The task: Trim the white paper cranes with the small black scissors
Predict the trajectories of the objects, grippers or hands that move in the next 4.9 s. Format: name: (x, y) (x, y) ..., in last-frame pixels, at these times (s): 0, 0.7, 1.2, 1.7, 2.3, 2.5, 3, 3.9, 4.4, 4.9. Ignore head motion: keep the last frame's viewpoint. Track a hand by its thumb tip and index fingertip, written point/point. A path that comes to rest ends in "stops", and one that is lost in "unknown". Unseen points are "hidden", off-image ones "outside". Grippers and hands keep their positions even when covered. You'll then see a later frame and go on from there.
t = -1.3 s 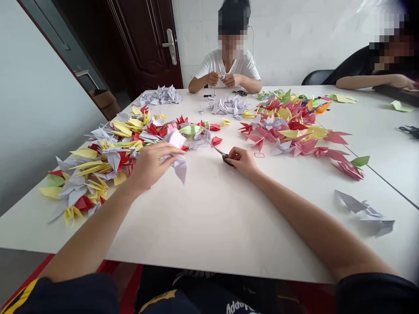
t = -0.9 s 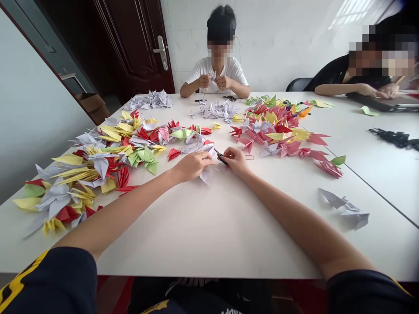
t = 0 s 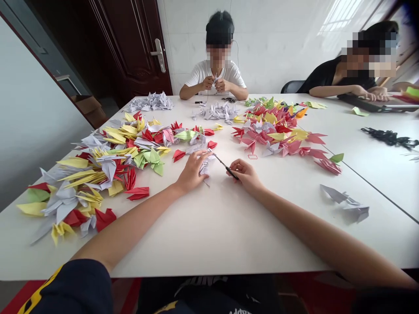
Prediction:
small black scissors: (227, 168) (227, 176) (223, 179) (223, 180) (222, 180) (223, 179) (223, 179) (224, 178) (227, 178) (228, 178)
white paper crane: (206, 167) (205, 168) (204, 170) (203, 167) (204, 168) (205, 169) (205, 170) (198, 163) (198, 155) (200, 154)
left hand: (207, 174)/(212, 154) (207, 174)/(205, 163) (207, 174)/(204, 165) (207, 174)/(203, 157) (206, 174)/(204, 160) (208, 175)/(207, 162) (206, 173)/(205, 159) (199, 164)/(201, 165) (196, 160)/(198, 162) (199, 159)/(200, 165)
right hand: (227, 170)/(232, 169) (226, 179)/(230, 179) (223, 184)/(227, 183) (225, 186)/(227, 183) (224, 186)/(227, 184) (225, 185)/(228, 183) (224, 185)/(227, 183) (224, 183)/(228, 181) (228, 180)/(230, 180) (229, 180)/(231, 180)

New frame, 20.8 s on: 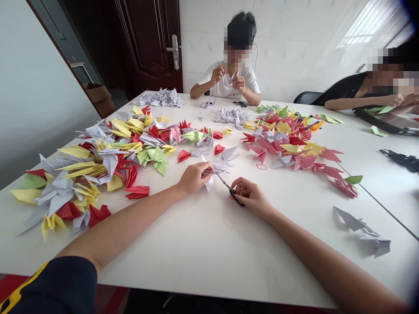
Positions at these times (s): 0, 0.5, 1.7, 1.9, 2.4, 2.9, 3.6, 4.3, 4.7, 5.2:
small black scissors: (230, 189) (230, 189) (232, 188) (232, 188) (231, 188) (232, 188) (233, 188) (231, 190) (232, 189) (238, 183)
white paper crane: (209, 175) (209, 176) (207, 172) (207, 172) (207, 172) (207, 172) (205, 165) (205, 161) (205, 160) (215, 155)
left hand: (211, 173)/(211, 174) (211, 174)/(211, 174) (208, 170)/(210, 169) (208, 170)/(210, 170) (209, 169)/(210, 170) (208, 169)/(210, 170) (205, 168)/(209, 167) (201, 167)/(204, 169) (202, 167)/(204, 168) (203, 164)/(204, 154)
right hand: (229, 194)/(231, 190) (229, 193)/(231, 190) (228, 196)/(232, 189) (228, 193)/(232, 189) (229, 193)/(232, 189) (228, 193)/(232, 189) (231, 193)/(233, 188) (232, 195)/(232, 190) (232, 194)/(232, 189) (237, 186)/(240, 184)

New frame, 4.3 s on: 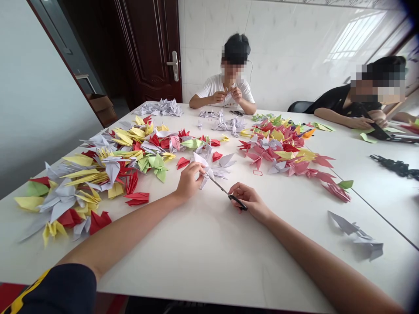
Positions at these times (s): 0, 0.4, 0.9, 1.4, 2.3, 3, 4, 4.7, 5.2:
small black scissors: (229, 195) (230, 194) (235, 188) (251, 173) (239, 179) (237, 179) (234, 175) (230, 175) (230, 176)
white paper crane: (204, 167) (204, 166) (213, 162) (239, 166) (296, 174) stops
white paper crane: (220, 173) (220, 173) (220, 173) (220, 173) (212, 179) (210, 176) (215, 169) stops
left hand: (200, 173)/(203, 176) (200, 173)/(203, 175) (202, 171)/(203, 161) (214, 186)/(221, 173) (209, 183)/(213, 175) (209, 179)/(211, 172) (214, 172)/(215, 167) (216, 177)/(220, 173) (209, 171)/(217, 171)
right hand: (229, 200)/(229, 195) (229, 199)/(230, 195) (234, 192)/(238, 190) (251, 173)/(251, 182) (238, 182)/(242, 181) (234, 184)/(240, 182) (229, 175)/(237, 172) (228, 178)/(235, 176) (229, 179)/(234, 178)

